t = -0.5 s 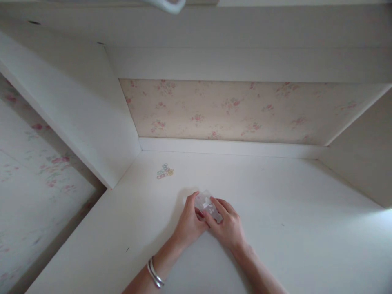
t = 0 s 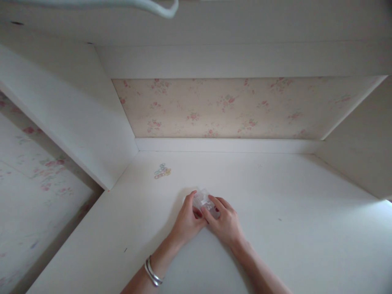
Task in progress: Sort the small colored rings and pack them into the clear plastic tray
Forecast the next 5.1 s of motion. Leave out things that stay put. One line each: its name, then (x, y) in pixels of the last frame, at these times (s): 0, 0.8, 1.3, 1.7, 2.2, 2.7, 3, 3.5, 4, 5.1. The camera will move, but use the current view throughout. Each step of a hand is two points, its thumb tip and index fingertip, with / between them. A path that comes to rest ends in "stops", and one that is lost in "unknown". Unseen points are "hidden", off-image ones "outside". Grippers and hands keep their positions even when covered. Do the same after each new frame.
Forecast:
clear plastic tray: (206, 204) (206, 202) (252, 187) (260, 187) stops
pile of small colored rings: (163, 171) (163, 171) (163, 171) (163, 171) (176, 178) (193, 187) (206, 194) stops
right hand: (206, 208)/(207, 197) (209, 205)/(212, 194) (252, 189)/(262, 186) (257, 187)/(270, 183) (227, 193)/(223, 192) (226, 193)/(221, 191) (226, 194)/(221, 192) (225, 196)/(220, 197) (216, 194)/(212, 194) (212, 201)/(208, 197)

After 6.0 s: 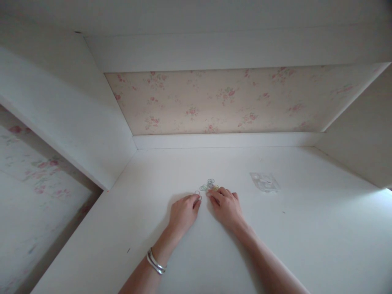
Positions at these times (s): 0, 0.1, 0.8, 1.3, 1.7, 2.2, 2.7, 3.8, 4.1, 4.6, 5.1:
small pink ring: hidden hidden hidden (208, 195) (207, 195) (210, 194) (198, 210) hidden hidden hidden hidden
left hand: (199, 201)/(201, 198) (199, 201)/(201, 199) (198, 203)/(201, 205) (198, 206)/(201, 210) (191, 200)/(195, 201) (192, 201)/(195, 201) (193, 202)/(198, 194) (194, 203)/(196, 199) (193, 203)/(194, 205) (192, 200)/(194, 202) (191, 199)/(193, 202)
right hand: (212, 196)/(208, 193) (212, 196)/(209, 195) (212, 197)/(209, 196) (216, 195)/(213, 195) (212, 198)/(209, 194) (213, 197)/(210, 196) (203, 211)/(200, 213) (208, 204)/(205, 206) (207, 208)/(203, 206) (201, 213)/(199, 214) (200, 211)/(198, 215)

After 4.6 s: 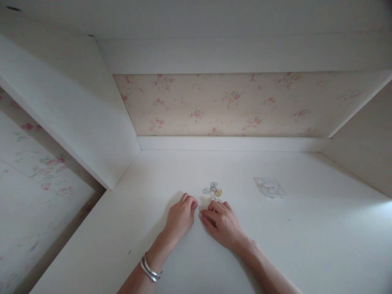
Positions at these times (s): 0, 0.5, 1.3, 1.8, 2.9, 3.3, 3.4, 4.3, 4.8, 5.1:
small pink ring: (213, 198) (213, 198) (213, 198) (213, 200) (201, 210) hidden hidden hidden hidden hidden
left hand: (195, 203)/(196, 205) (194, 202)/(196, 205) (201, 214)/(204, 218) (205, 220)/(205, 218) (193, 204)/(198, 206) (193, 205)/(198, 208) (193, 205)/(198, 208) (213, 207)/(216, 211) (198, 202)/(200, 205) (197, 208)/(199, 211)
right hand: (204, 217)/(202, 217) (203, 215)/(200, 218) (221, 197)/(218, 198) (217, 202)/(213, 202) (207, 211)/(204, 214) (205, 214)/(201, 219) (205, 213)/(202, 216) (221, 192)/(217, 195) (219, 198)/(214, 193) (216, 200)/(212, 199)

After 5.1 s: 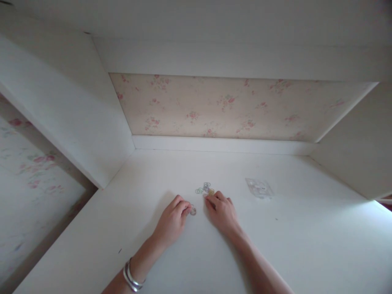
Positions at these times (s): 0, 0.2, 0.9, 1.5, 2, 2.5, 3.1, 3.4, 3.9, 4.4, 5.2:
left hand: (189, 208)/(191, 210) (188, 207)/(190, 210) (192, 212)/(195, 214) (194, 214)/(196, 214) (193, 214)/(195, 215) (192, 212)/(196, 213) (186, 205)/(189, 203) (186, 205)/(190, 204) stops
right hand: (208, 200)/(205, 199) (208, 200)/(205, 201) (208, 201)/(206, 201) (209, 201)/(206, 203) (208, 202)/(206, 205) (204, 205)/(201, 206) (196, 213)/(193, 215) (196, 213)/(192, 216) (216, 197)/(213, 197) stops

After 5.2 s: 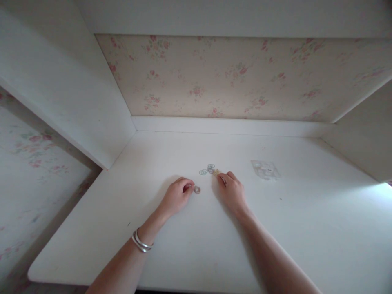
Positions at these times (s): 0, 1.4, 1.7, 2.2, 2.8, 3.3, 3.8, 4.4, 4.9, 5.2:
small yellow ring: hidden hidden hidden hidden hidden hidden (214, 175) (203, 189) stops
left hand: (193, 186)/(195, 186) (218, 187)/(217, 186) (220, 181)/(219, 183) (203, 185)/(205, 187) (204, 188)/(205, 190) (190, 178)/(192, 179) stops
right hand: (220, 178)/(217, 178) (228, 172)/(223, 172) (227, 172)/(222, 172) (226, 173)/(221, 173) (224, 174)/(220, 174) (220, 180)/(216, 179) (217, 181)/(215, 183) (207, 192)/(204, 192) stops

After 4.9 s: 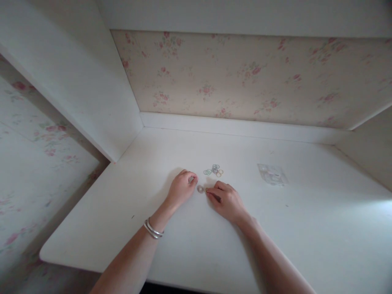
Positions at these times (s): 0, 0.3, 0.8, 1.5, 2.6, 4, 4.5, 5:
small yellow ring: (220, 173) (220, 173) (220, 173) hidden (223, 172) (207, 189) stops
left hand: (196, 178)/(198, 179) (196, 178)/(198, 180) (198, 178)/(199, 179) (220, 178)/(220, 180) (209, 189)/(211, 192) (197, 178)/(198, 179) stops
right hand: (211, 194)/(206, 193) (211, 194)/(207, 192) (232, 174)/(228, 173) (232, 174)/(227, 173) (227, 176)/(224, 172) (212, 190)/(208, 192) (219, 181)/(215, 178) (217, 182)/(216, 173)

